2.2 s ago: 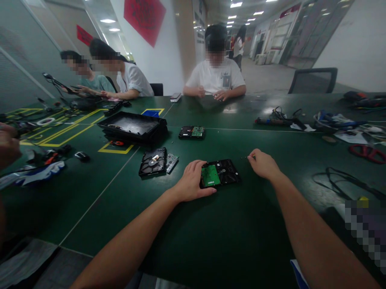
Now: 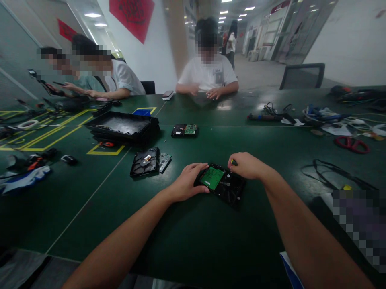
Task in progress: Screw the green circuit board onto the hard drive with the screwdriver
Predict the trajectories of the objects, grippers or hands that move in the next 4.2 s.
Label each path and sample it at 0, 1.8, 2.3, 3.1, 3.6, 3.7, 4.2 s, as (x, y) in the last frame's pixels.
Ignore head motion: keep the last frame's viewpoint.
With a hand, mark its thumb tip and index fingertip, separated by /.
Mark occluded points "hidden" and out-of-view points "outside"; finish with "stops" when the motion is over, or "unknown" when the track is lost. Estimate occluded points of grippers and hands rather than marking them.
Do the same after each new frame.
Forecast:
yellow and black screwdriver: (233, 162) hidden (263, 204) (225, 159) (222, 163) (220, 163) (219, 167)
left hand: (210, 191)/(210, 164) (210, 193)/(211, 165) (210, 193)/(211, 165) (212, 181)/(213, 164) stops

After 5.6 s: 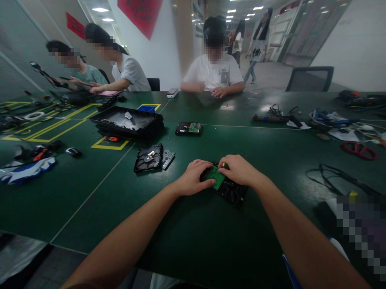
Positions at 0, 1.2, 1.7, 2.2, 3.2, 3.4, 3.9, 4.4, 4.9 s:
yellow and black screwdriver: (225, 165) (224, 167) (223, 167) (224, 167) (224, 165) (231, 156) (237, 144) (230, 148) (229, 148)
left hand: (215, 183)/(216, 167) (215, 195)/(220, 164) (217, 197)/(219, 167) (222, 196)/(217, 169) (216, 184)/(220, 167) stops
right hand: (219, 169)/(220, 169) (216, 176)/(219, 169) (216, 177)/(217, 169) (219, 177)/(218, 169) (219, 178)/(219, 169) (227, 162)/(224, 156) (228, 144)/(232, 140) (221, 149)/(224, 146) (221, 150)/(223, 146)

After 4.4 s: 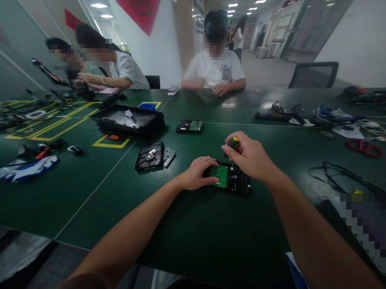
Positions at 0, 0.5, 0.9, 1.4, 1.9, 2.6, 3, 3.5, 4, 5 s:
yellow and black screwdriver: (232, 145) (231, 145) (230, 146) (232, 144) (232, 144) (229, 149) (230, 149) (229, 149) (229, 149) (221, 154)
right hand: (223, 147)/(226, 143) (222, 148)/(224, 144) (222, 149)/(224, 144) (223, 147)/(226, 142) (222, 147)/(225, 143) (222, 152)/(219, 146) (222, 151)/(220, 145) (222, 151)/(220, 145) (221, 147)/(217, 143) (223, 145)/(219, 146)

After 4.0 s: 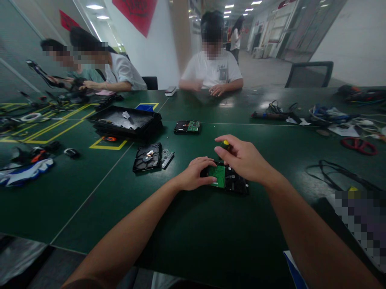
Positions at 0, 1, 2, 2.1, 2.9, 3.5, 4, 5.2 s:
yellow and black screwdriver: (226, 149) (218, 154) (221, 154) (220, 151) (220, 152) (222, 153) stops
right hand: (218, 147)/(214, 144) (219, 145)/(216, 146) (221, 141)/(216, 146) (223, 139)/(215, 145) (221, 142)/(215, 146) (223, 141)/(215, 144) (221, 142)/(217, 146) (220, 146)/(221, 147)

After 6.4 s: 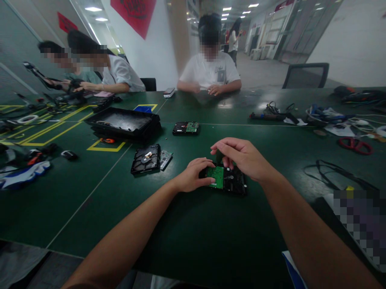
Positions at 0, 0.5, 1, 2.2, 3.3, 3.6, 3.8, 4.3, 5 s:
right hand: (218, 143)/(212, 150) (218, 146)/(220, 150) (220, 142)/(212, 146) (219, 139)/(213, 147) (218, 144)/(214, 146) (216, 148)/(219, 150) (216, 146)/(216, 150) (216, 146)/(217, 150) (216, 147)/(214, 152)

